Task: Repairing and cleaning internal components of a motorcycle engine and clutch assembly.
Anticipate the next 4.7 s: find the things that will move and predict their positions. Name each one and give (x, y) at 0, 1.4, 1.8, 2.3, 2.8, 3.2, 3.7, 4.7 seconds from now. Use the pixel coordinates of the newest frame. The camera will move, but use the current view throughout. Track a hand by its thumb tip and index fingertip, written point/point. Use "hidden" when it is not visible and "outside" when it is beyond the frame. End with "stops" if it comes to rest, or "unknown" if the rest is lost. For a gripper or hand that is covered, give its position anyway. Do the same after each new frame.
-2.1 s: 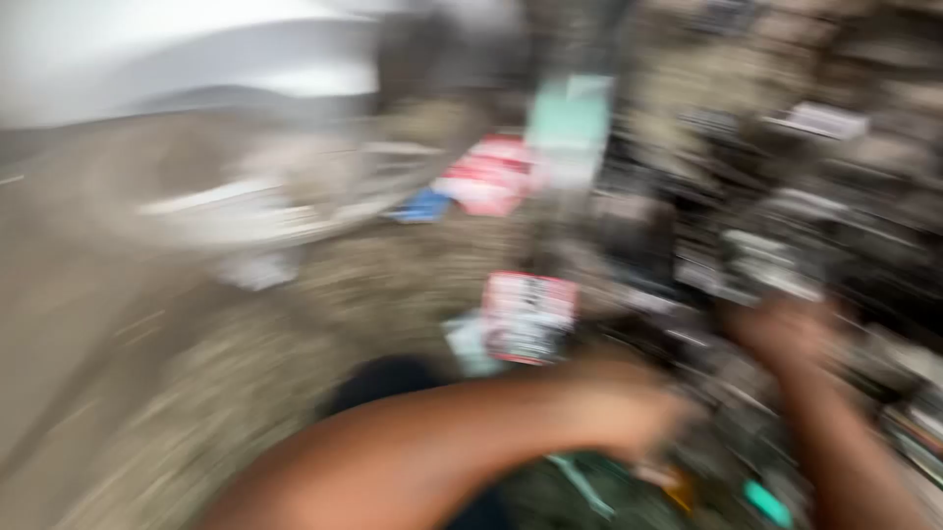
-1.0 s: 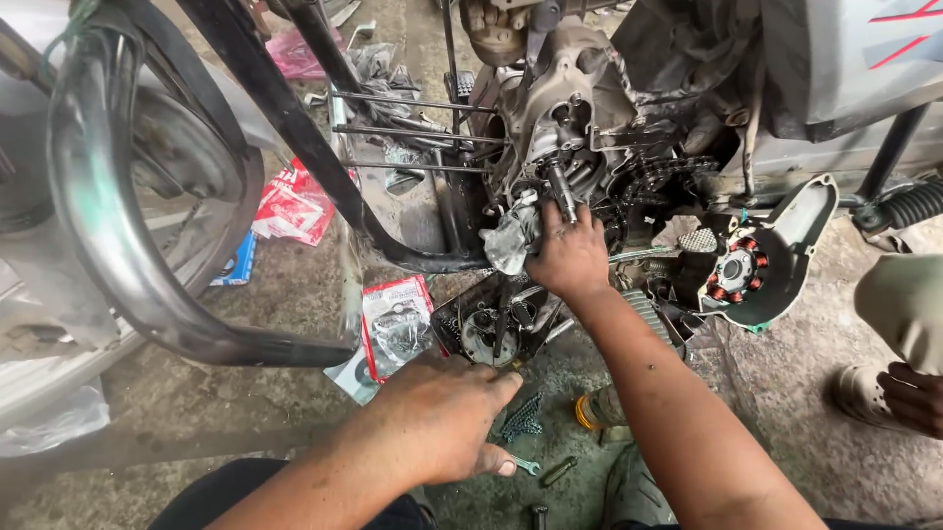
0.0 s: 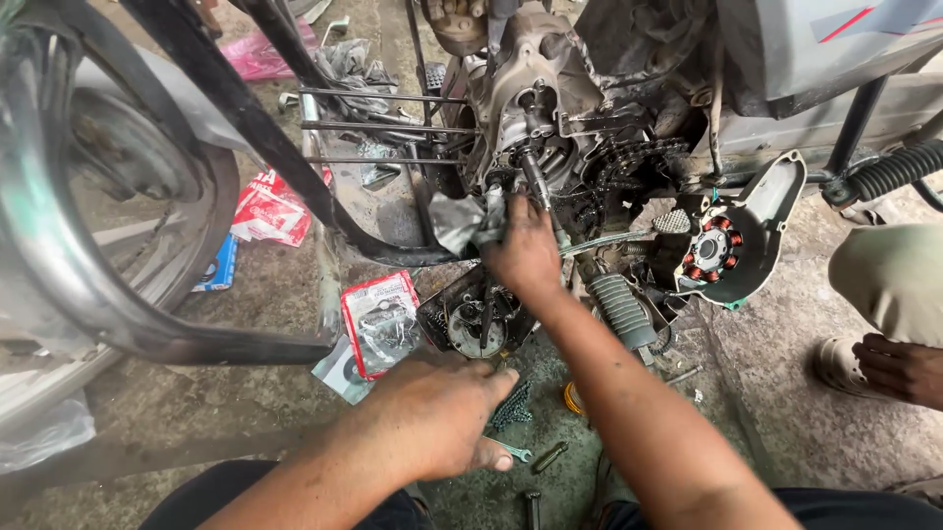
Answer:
grey-green cloth rag: (466, 221) (489, 236) (461, 239) (479, 240) (506, 275) (639, 322) (452, 481) (499, 477)
left hand: (499, 468)/(501, 369) (493, 454)/(496, 357) (495, 456)/(497, 357) (493, 403)/(489, 288) (467, 312)/(488, 223) (519, 417)/(537, 274) (482, 400)/(494, 333) (488, 396)/(493, 336)
right hand: (493, 234)/(519, 197) (510, 232)/(507, 190) (491, 234)/(498, 191) (509, 225)/(511, 203) (537, 290)/(489, 257) (527, 331)/(503, 287) (442, 465)/(433, 439) (439, 403)/(441, 358)

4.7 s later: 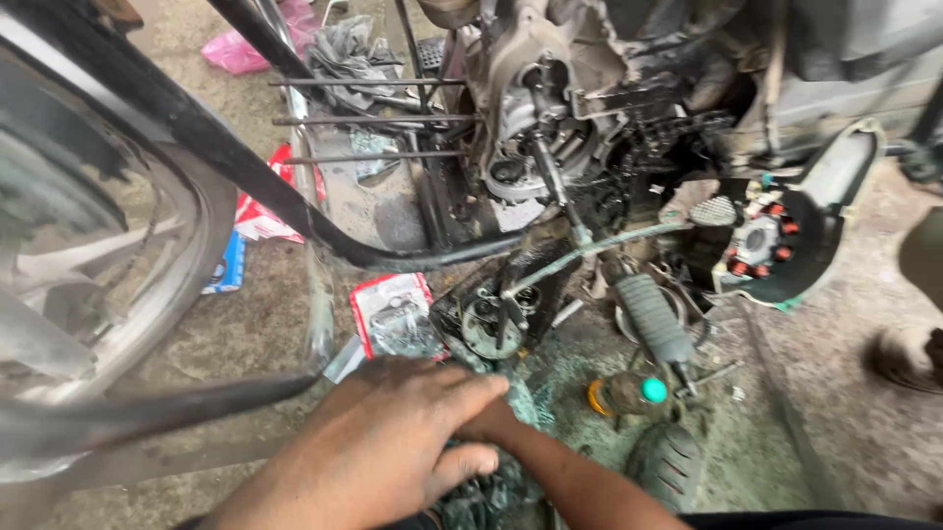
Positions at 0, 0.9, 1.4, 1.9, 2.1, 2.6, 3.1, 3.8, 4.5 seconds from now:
black and blue timing chain box: hidden (657, 382) (643, 367) (655, 333) (689, 332) (694, 331) outside (733, 384) outside
blue plastic chain packet: hidden hidden hidden hidden hidden hidden hidden (575, 317) (706, 360)
left hand: (491, 470)/(499, 389) (635, 412)/(637, 316) (637, 395)/(621, 308) (618, 381)/(634, 330) (628, 387)/(657, 349) (619, 299)/(710, 299) (719, 380)/(717, 290) (555, 291)/(538, 262) (698, 337)/(689, 327)
right hand: (452, 428)/(454, 377) (637, 494)/(654, 313) (643, 461)/(651, 318) (711, 492)/(674, 277) outside/(720, 253) (733, 486)/(792, 310) outside (882, 511)/(764, 297) (757, 344)/(748, 317)

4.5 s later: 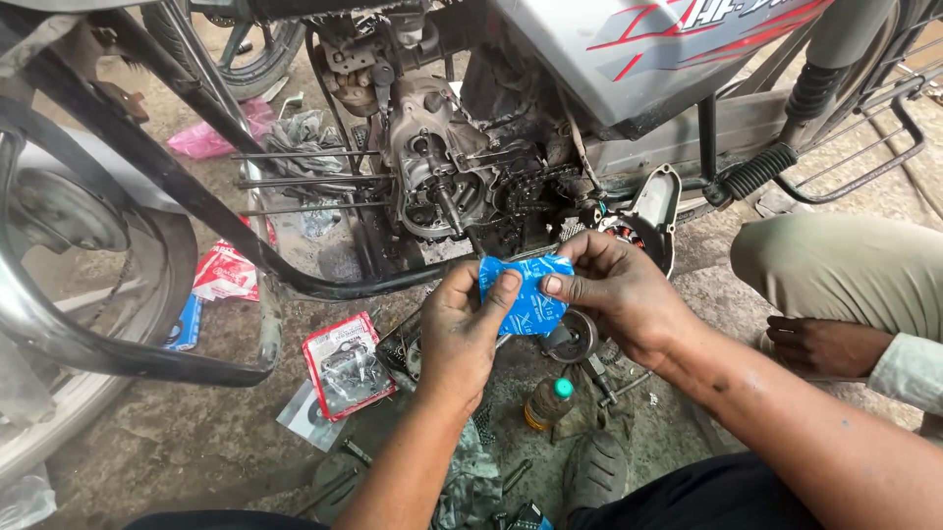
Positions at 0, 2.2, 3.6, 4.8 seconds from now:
blue plastic chain packet: (525, 294) hidden (500, 285) (501, 512)
left hand: (510, 275)/(513, 275) (661, 338)/(671, 331) (488, 242)/(497, 240) (562, 310)/(538, 303)
right hand: (552, 279)/(550, 267) (703, 380)/(713, 345) (532, 299)/(530, 295) (549, 290)/(543, 280)

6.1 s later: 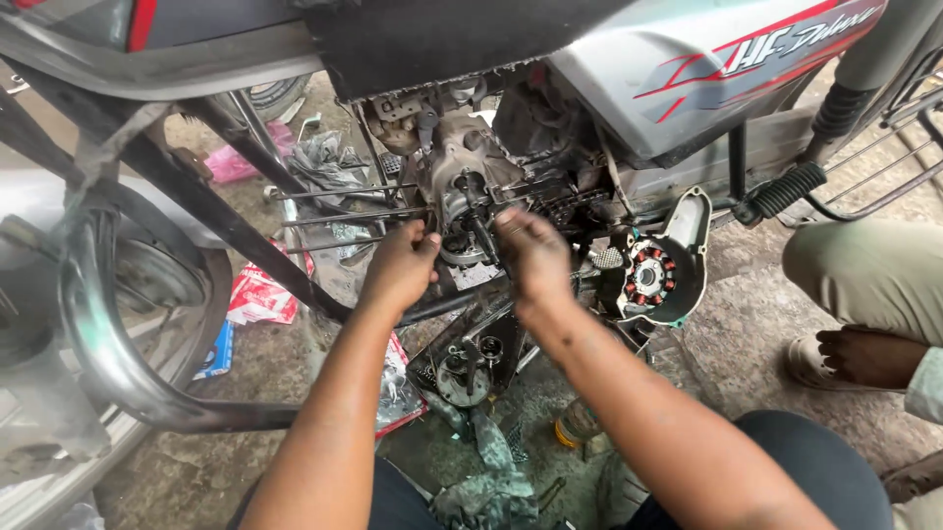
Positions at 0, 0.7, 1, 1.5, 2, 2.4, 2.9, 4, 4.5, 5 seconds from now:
metal timing chain: (494, 236) (504, 271) (501, 270) (499, 271) (505, 276) (500, 269) (480, 242) (457, 212) (417, 219) (390, 219)
left hand: (437, 234)/(426, 224) (435, 234)/(431, 218) (424, 230)/(423, 222) (429, 224)/(424, 224) (433, 224)/(432, 235) (428, 222)/(433, 228) (429, 223)/(432, 228) (406, 207)/(404, 207) (365, 211)/(366, 212) (309, 213)/(313, 207)
right hand: (504, 216)/(505, 210) (440, 246)/(448, 218) (439, 248)/(448, 222) (433, 241)/(444, 222) (441, 242)/(458, 217) (433, 253)/(448, 222) (504, 276)/(514, 267) (496, 223)/(503, 211) (494, 226)/(502, 226) (449, 262)/(457, 267)

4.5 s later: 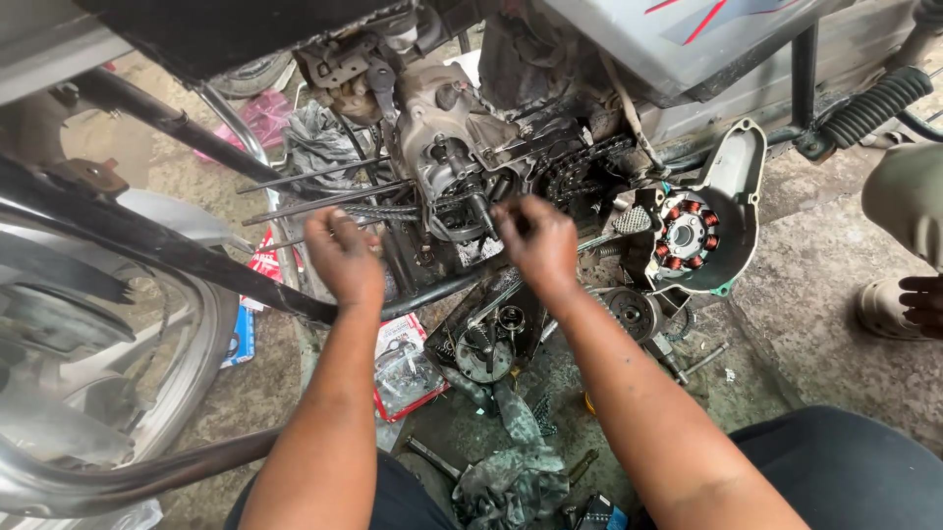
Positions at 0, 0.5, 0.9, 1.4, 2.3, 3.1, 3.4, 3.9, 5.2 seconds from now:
metal timing chain: (405, 215) (372, 220) (376, 218) (375, 206) (380, 221) (354, 205) (354, 204) (366, 210) (365, 216)
left hand: (344, 212)/(346, 212) (274, 226)/(279, 218) (283, 206)/(284, 203) (314, 211)/(297, 195) (317, 222)/(291, 197) (246, 204)/(238, 182) (253, 205)/(238, 182) (265, 197)/(258, 181) (283, 199)/(275, 183)
right hand: (496, 215)/(506, 214) (446, 265)/(458, 265) (424, 268)/(447, 219) (437, 248)/(460, 204) (437, 253)/(461, 203) (409, 277)/(436, 212) (410, 282)/(439, 212) (411, 285)/(445, 217) (455, 234)/(478, 177)

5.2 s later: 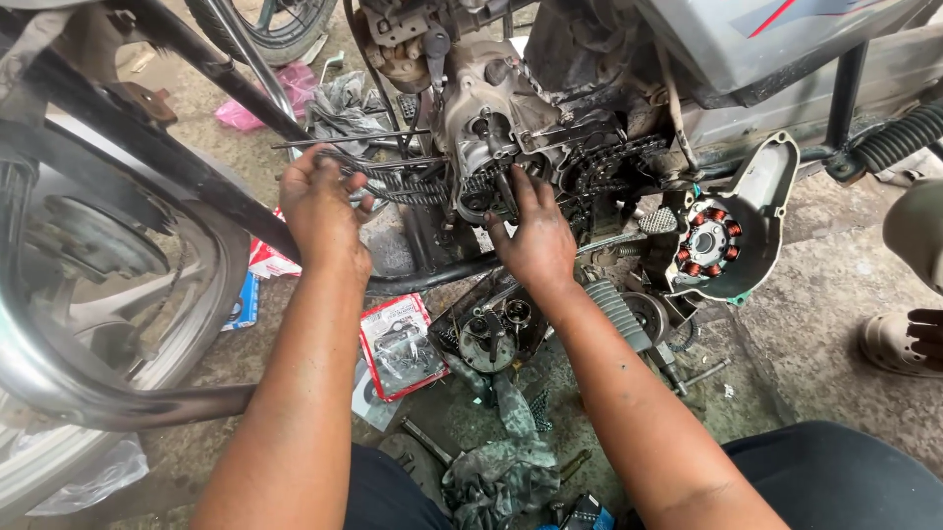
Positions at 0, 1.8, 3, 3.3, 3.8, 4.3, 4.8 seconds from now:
metal timing chain: (408, 188) (384, 273) stops
small black roller: hidden hidden (422, 378) (429, 376) (441, 373) (452, 369) (428, 345)
left hand: (330, 163)/(324, 147) (404, 319)/(393, 254) (405, 395)/(399, 321) (409, 405)/(403, 332) (433, 404)/(429, 335) (439, 396)/(437, 345) (444, 351)/(438, 328)
right hand: (489, 218)/(519, 164) (482, 393)/(474, 386) (446, 434)/(452, 425) (483, 400)/(487, 386) (471, 408)/(478, 396) (468, 366)/(458, 343) (501, 272)/(509, 251)

